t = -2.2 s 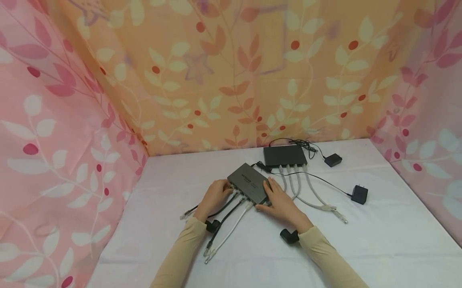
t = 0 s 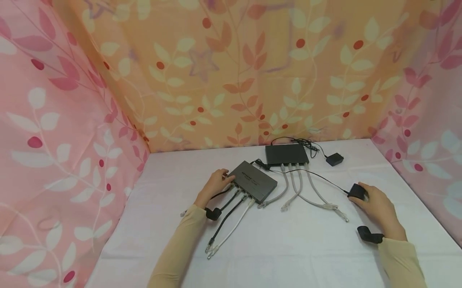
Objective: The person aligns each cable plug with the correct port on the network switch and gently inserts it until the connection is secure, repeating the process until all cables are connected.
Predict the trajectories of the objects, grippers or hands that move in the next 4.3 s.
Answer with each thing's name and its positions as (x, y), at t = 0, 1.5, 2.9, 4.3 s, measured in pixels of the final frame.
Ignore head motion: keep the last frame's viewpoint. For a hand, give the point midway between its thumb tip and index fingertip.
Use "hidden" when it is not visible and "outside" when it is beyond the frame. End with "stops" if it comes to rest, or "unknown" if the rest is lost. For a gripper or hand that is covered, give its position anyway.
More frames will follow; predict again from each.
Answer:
gray network switch with cables: (253, 182) (251, 181) (243, 169) (239, 156)
black power adapter: (357, 193) (281, 180) (259, 160) (261, 146)
left hand: (231, 175) (237, 179) (231, 172) (230, 158)
right hand: (355, 191) (278, 179) (258, 159) (259, 145)

